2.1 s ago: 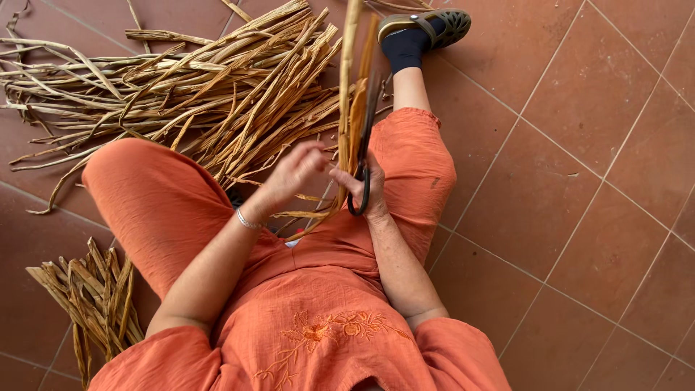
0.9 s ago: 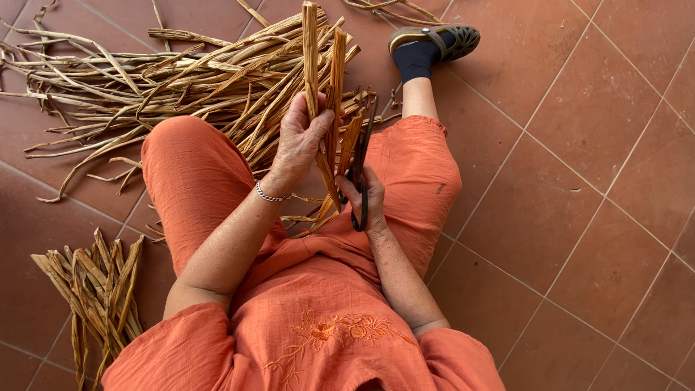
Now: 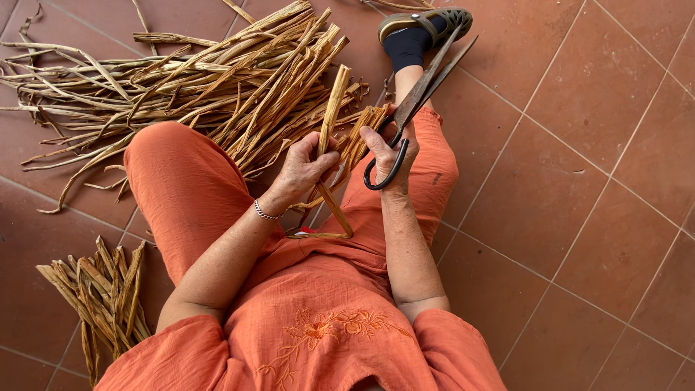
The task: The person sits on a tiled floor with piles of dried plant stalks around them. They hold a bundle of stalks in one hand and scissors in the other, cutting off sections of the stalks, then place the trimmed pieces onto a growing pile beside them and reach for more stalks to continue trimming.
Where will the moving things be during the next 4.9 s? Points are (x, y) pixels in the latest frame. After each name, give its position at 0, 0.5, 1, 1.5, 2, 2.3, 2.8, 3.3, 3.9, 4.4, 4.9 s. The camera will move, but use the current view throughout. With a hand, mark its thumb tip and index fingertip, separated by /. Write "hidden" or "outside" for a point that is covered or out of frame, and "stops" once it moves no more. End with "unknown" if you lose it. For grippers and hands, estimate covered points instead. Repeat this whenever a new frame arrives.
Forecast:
large black-handled scissors: (404, 115) (386, 118) (411, 118) (394, 117) (357, 145) (355, 144) (358, 145) (362, 144) (353, 151) (358, 152) (358, 152)
bundle of dried stalks: (335, 152) (330, 153) (341, 157) (316, 147) (301, 145) (301, 144) (299, 144) (299, 143) (302, 143) (296, 144) (292, 144)
left hand: (336, 153)/(336, 145) (338, 151)/(335, 134) (343, 162)/(346, 144) (329, 153)/(332, 147) (317, 145)/(316, 144) (316, 143)/(315, 144) (315, 143)/(315, 142) (314, 142)/(314, 141) (310, 136)/(314, 137) (311, 140)/(311, 138) (316, 145)/(312, 131)
right hand: (366, 129)/(384, 112) (346, 142)/(362, 123) (372, 127)/(390, 111) (372, 135)/(376, 116) (362, 160)/(348, 135) (368, 164)/(346, 136) (369, 158)/(349, 136) (371, 156)/(348, 151) (365, 172)/(343, 147) (368, 175)/(347, 141) (365, 172)/(352, 139)

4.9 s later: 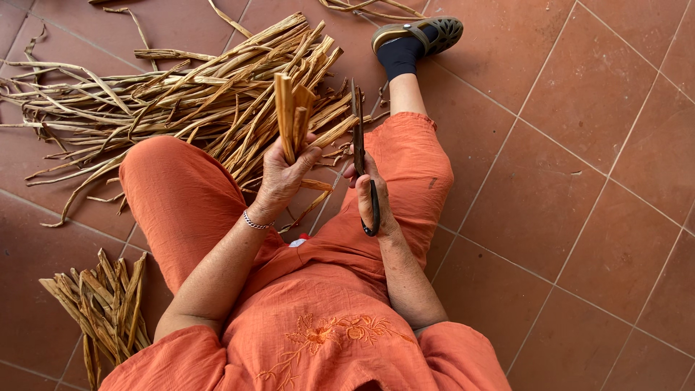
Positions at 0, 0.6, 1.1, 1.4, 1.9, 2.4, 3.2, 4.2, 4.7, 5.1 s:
large black-handled scissors: (359, 157) (354, 159) (367, 157) (360, 171) (360, 156) (360, 154) (358, 157) (371, 143) (400, 126) (445, 138)
bundle of dried stalks: (293, 152) (303, 159) (309, 160) (322, 167) (322, 172) (320, 173) (322, 176) (336, 162) (343, 155) (358, 163)
left hand: (317, 153)/(313, 139) (327, 159)/(327, 153) (320, 156)/(330, 152) (321, 155)/(330, 159) (328, 166)/(332, 166) (313, 150)/(323, 166) (322, 166)/(324, 170) (333, 172)/(338, 141) (327, 173)/(324, 149) (289, 143)/(317, 138)
right hand: (367, 177)/(352, 146) (365, 179)/(347, 154) (372, 174)/(352, 162) (369, 176)/(351, 154) (369, 181)/(351, 151) (379, 184)/(349, 152) (372, 185)/(349, 164) (346, 160)/(348, 157) (379, 133)/(375, 135) (424, 155)/(415, 146)

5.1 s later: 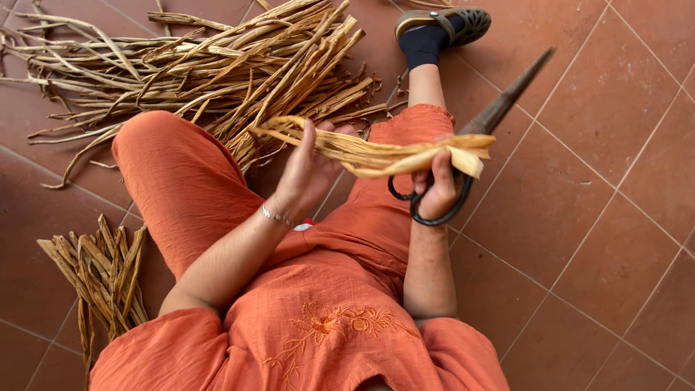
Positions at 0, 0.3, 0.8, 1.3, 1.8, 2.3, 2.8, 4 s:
large black-handled scissors: (469, 139) (467, 163) (405, 166) (422, 180) (351, 173) (360, 178) (356, 178) (405, 157)
bundle of dried stalks: (375, 155) (338, 156) (274, 137) (239, 124) (280, 116) (295, 122) (298, 126) (308, 143)
left hand: (305, 128)/(334, 126) (243, 58)/(256, 60) outside (200, 25)/(215, 28) (302, 115)/(309, 109) (319, 120)/(330, 117) (320, 125)/(328, 120) (317, 158)/(328, 157)
right hand: (446, 154)/(436, 144) (446, 180)/(437, 172) (378, 199)/(389, 169) (420, 220)/(405, 164) (366, 187)/(340, 163) (363, 191)/(345, 183) (367, 201)/(342, 172) (420, 173)/(383, 156)

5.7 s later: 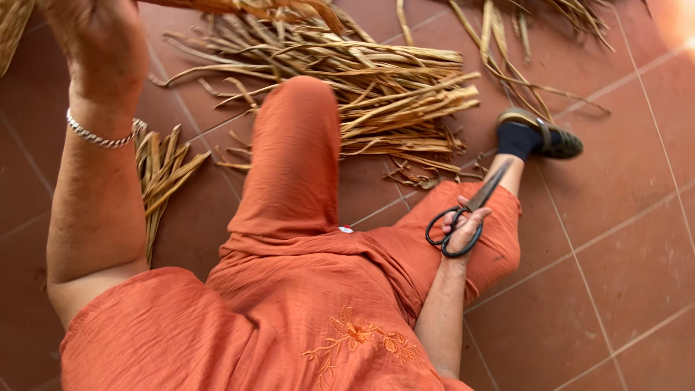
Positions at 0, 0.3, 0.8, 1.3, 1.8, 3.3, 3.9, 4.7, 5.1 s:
large black-handled scissors: (471, 206) (474, 192) (463, 183) (455, 186) (450, 199) (461, 200) (483, 196) (455, 199) (439, 197)
bundle of dried stalks: hidden (29, 158) (99, 226) (99, 191) hidden hidden hidden hidden hidden
bundle of dried stalks: hidden hidden hidden hidden hidden (399, 110) (418, 188) stops
right hand: (495, 207)/(460, 194) (498, 186)/(464, 181) (478, 173)/(453, 177) (470, 177)/(446, 181) (456, 195)/(437, 195) (451, 194)/(443, 189) (454, 186)/(470, 178) (423, 194)/(438, 183) (409, 190)/(431, 184)

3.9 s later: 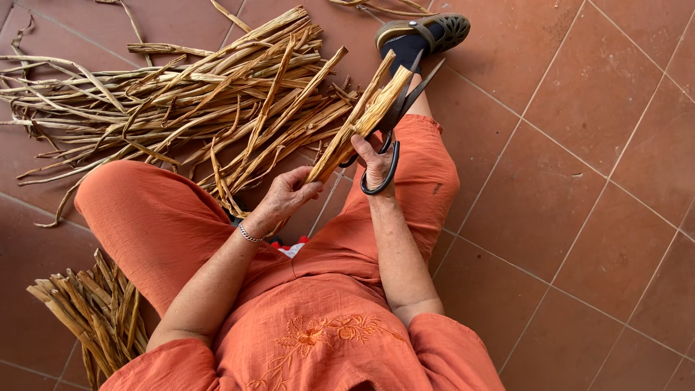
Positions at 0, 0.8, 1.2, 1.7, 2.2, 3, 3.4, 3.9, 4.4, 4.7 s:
large black-handled scissors: (387, 128) (365, 146) (353, 153) (349, 154) (368, 150) (350, 164) (347, 167) (354, 167) (342, 178) (343, 177)
bundle of dried stalks: (331, 157) (325, 159) (326, 156) (319, 154) (320, 161) (299, 155) (296, 156) (295, 156) (295, 160) (285, 155)
left hand: (320, 184)/(323, 176) (318, 163)/(322, 150) (328, 164)/(325, 151) (319, 157)/(324, 149) (329, 171)/(331, 152) (310, 166)/(313, 160) (306, 166)/(308, 158) (308, 165)/(310, 159) (306, 157)/(310, 144) (302, 160)/(300, 149)
right hand: (354, 138)/(366, 119) (333, 163)/(343, 143) (323, 165)/(339, 147) (326, 173)/(329, 156) (342, 162)/(355, 143) (358, 183)/(341, 159) (353, 186)/(340, 159) (360, 181)/(343, 175) (350, 194)/(332, 175) (350, 195)/(334, 171)

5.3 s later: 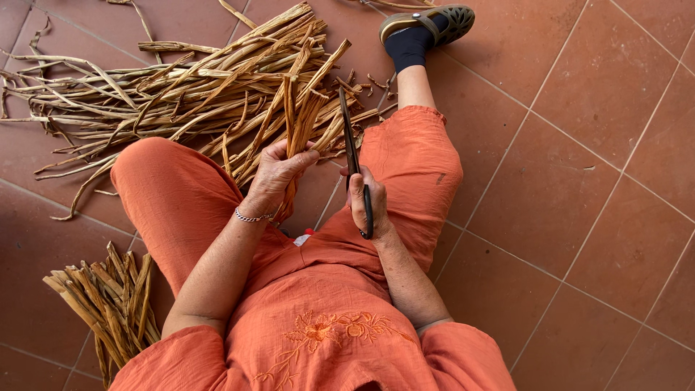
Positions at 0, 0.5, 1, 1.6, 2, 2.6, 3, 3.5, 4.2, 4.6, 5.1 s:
large black-handled scissors: (353, 163) (347, 165) (352, 157) (363, 159) (355, 157) (357, 155) (358, 151) (383, 142) (376, 139) (377, 134) (463, 148)
bundle of dried stalks: (295, 150) (299, 149) (306, 151) (312, 152) (314, 153) (314, 151) (315, 152) (315, 151) (326, 161) (336, 167) (353, 157)
left hand: (313, 155)/(312, 146) (305, 141)/(314, 139) (315, 151)/(318, 150) (320, 153)/(324, 154) (327, 158)/(327, 153) (325, 155)/(328, 149) (327, 159)/(330, 151) (313, 148)/(320, 146) (321, 155)/(322, 159) (332, 164)/(330, 157) (286, 124)/(322, 119)
right hand: (356, 176)/(345, 170) (354, 180)/(341, 155) (356, 174)/(352, 151) (367, 177)/(349, 160) (360, 179)/(355, 149) (359, 166)/(346, 164) (360, 169)/(354, 149) (365, 154)/(362, 145) (344, 155)/(352, 142) (347, 149)/(357, 136) (411, 156)/(424, 140)

